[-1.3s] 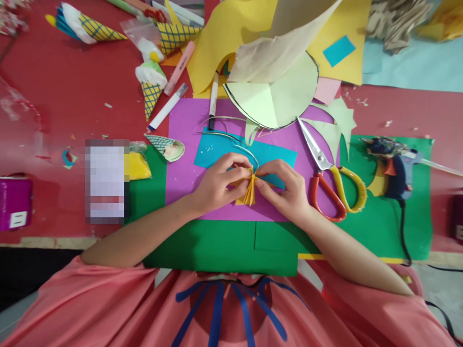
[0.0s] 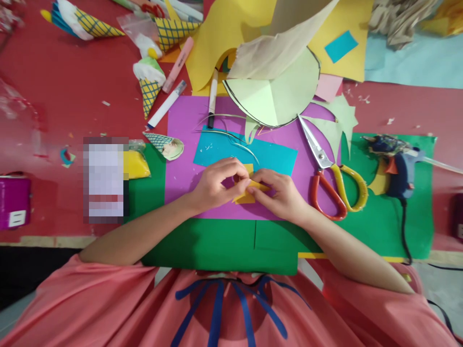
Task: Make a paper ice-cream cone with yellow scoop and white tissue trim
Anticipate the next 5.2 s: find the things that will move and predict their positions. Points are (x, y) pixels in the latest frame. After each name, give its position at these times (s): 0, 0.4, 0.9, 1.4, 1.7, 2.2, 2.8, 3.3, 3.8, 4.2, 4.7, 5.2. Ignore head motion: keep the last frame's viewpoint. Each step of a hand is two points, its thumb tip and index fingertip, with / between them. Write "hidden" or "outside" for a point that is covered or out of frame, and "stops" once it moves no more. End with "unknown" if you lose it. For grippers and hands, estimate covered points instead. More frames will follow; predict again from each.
small folded yellow paper: (252, 188) (250, 182) (257, 172) (254, 175) stops
left hand: (249, 180)/(243, 186) (242, 168)/(236, 176) (252, 177)/(246, 166) (249, 171)/(249, 166) (247, 168)/(248, 170) (248, 176)/(247, 166) (250, 181)/(252, 173) (248, 173)/(243, 172) (253, 181)/(248, 170) (251, 173)/(243, 175) (250, 172)/(241, 174) (249, 173)/(242, 171)
right hand: (247, 188)/(249, 191) (248, 188)/(252, 190) (261, 168)/(267, 163) (263, 171)/(259, 170) (252, 178)/(263, 172) (254, 176)/(265, 154) (262, 167)/(265, 167) (256, 180)/(257, 171) (252, 180)/(258, 176) (250, 183)/(257, 170) (249, 182)/(257, 172) (254, 174)/(262, 172)

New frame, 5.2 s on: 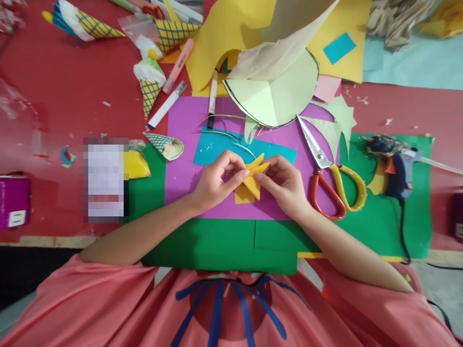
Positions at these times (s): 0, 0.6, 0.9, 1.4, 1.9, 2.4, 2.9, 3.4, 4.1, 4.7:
left hand: (249, 173)/(241, 171) (249, 176)/(245, 175) (248, 174)/(245, 168) (249, 170)/(240, 180) (251, 172)/(241, 179) (254, 186)/(255, 167) (249, 183)/(261, 165) (247, 179)/(254, 170) (249, 181)/(252, 162) (245, 176)/(250, 170)
right hand: (253, 174)/(262, 172) (256, 169)/(260, 164) (251, 175)/(252, 180) (253, 175)/(261, 183) (254, 173)/(256, 182) (254, 173)/(245, 173) (256, 169)/(250, 170) (260, 166)/(259, 168) (262, 170)/(256, 163) (255, 176)/(250, 167)

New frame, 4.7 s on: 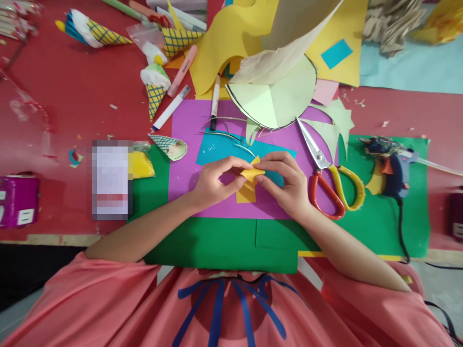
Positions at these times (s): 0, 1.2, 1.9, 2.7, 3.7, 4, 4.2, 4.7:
small folded yellow paper: (252, 172) (256, 172) (246, 167) (237, 160) (250, 175) (250, 175) (253, 177) (251, 173)
white marker with black cap: (215, 102) (215, 102) (215, 102) (205, 52) (281, 185) (261, 201) (260, 204) (266, 177)
large curled yellow paper sheet: (231, 36) (231, 36) (231, 36) (225, 29) (256, 33) stops
left hand: (246, 176)/(251, 170) (250, 175)/(251, 173) (252, 168)/(242, 175) (245, 164)/(238, 167) (245, 170)/(248, 171) (249, 171)/(253, 167) (249, 176)/(253, 178) (237, 174)/(243, 179)
right hand: (256, 176)/(252, 168) (257, 177)/(256, 172) (253, 168)/(255, 177) (219, 64)/(219, 23) (283, 187)/(274, 183) (263, 203)/(253, 197) (260, 208)/(251, 203) (267, 181)/(259, 175)

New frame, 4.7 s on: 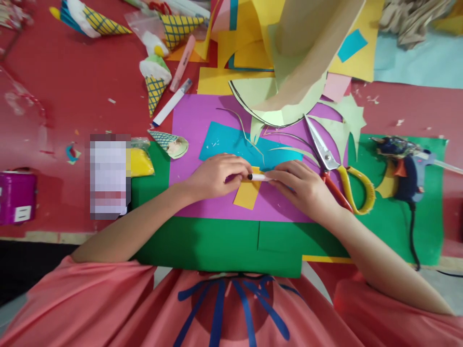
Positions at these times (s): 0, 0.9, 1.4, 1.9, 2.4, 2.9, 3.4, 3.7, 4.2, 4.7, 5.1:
left hand: (240, 173)/(246, 179) (256, 180)/(247, 180) (253, 176)/(247, 179) (253, 177)/(249, 175) (254, 177)/(251, 176) (258, 175)/(250, 177) (255, 175)/(249, 177) (253, 174)/(248, 177) (253, 176)/(250, 176) stops
right hand: (272, 182)/(264, 175) (258, 185)/(259, 183) (261, 185)/(256, 184) (260, 182)/(254, 181) (260, 174)/(261, 175) (264, 188)/(259, 187) (262, 185)/(260, 186) (261, 182)/(257, 180) (259, 177)/(256, 181) (265, 189)/(255, 180) (262, 182)/(254, 180)

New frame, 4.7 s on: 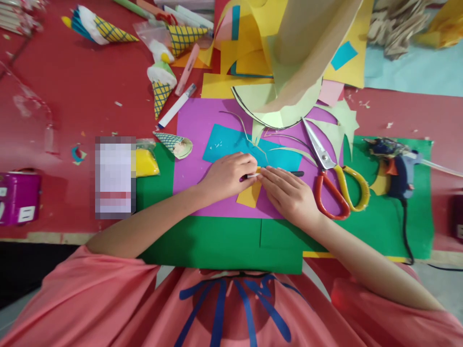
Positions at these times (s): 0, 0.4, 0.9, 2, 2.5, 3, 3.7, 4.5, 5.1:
small folded yellow paper: (258, 173) (258, 172) (259, 171) (259, 168) (256, 166) (255, 164) (256, 158) (256, 164) (256, 175)
white marker with black cap: (272, 174) (273, 174) (274, 172) (273, 169) (273, 167) (274, 167) (273, 170) (269, 188) (267, 198)
left hand: (258, 174)/(252, 177) (257, 176)/(251, 176) (255, 174)/(252, 173) (253, 172)/(253, 170) (254, 166)/(253, 167) (251, 165)/(254, 163) (261, 164)/(255, 159) (264, 177)/(260, 169) (264, 179)/(256, 177)
right hand: (266, 187)/(257, 179) (264, 181)/(256, 179) (264, 174)/(255, 177) (263, 165)/(259, 171) (261, 169)/(256, 170) (261, 168)/(255, 171) (260, 164)/(261, 169) (255, 174)/(259, 182) (250, 178)/(256, 191)

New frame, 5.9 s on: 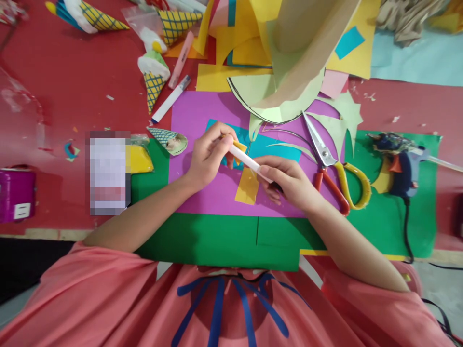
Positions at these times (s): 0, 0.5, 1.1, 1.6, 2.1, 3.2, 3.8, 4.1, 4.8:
small folded yellow paper: (239, 148) (247, 154) (248, 161) (257, 161) (255, 167) (254, 161) (252, 161) (254, 160) (251, 163)
white marker with black cap: (253, 165) (277, 140) (281, 142) stops
left hand: (234, 134)/(234, 144) (246, 137)/(238, 147) (255, 162)/(255, 158) (257, 161)/(261, 161) (259, 169)/(259, 164) (255, 159)/(258, 156) (256, 155)/(253, 154) (255, 154)/(252, 152) (259, 169)/(255, 158)
right hand: (257, 168)/(249, 171) (275, 155)/(266, 143) (257, 166)/(254, 170) (256, 164)/(260, 165) (258, 164)/(268, 162) (270, 152)/(265, 152) (250, 176)/(259, 153) (255, 171)/(261, 154) (253, 176)/(253, 160)

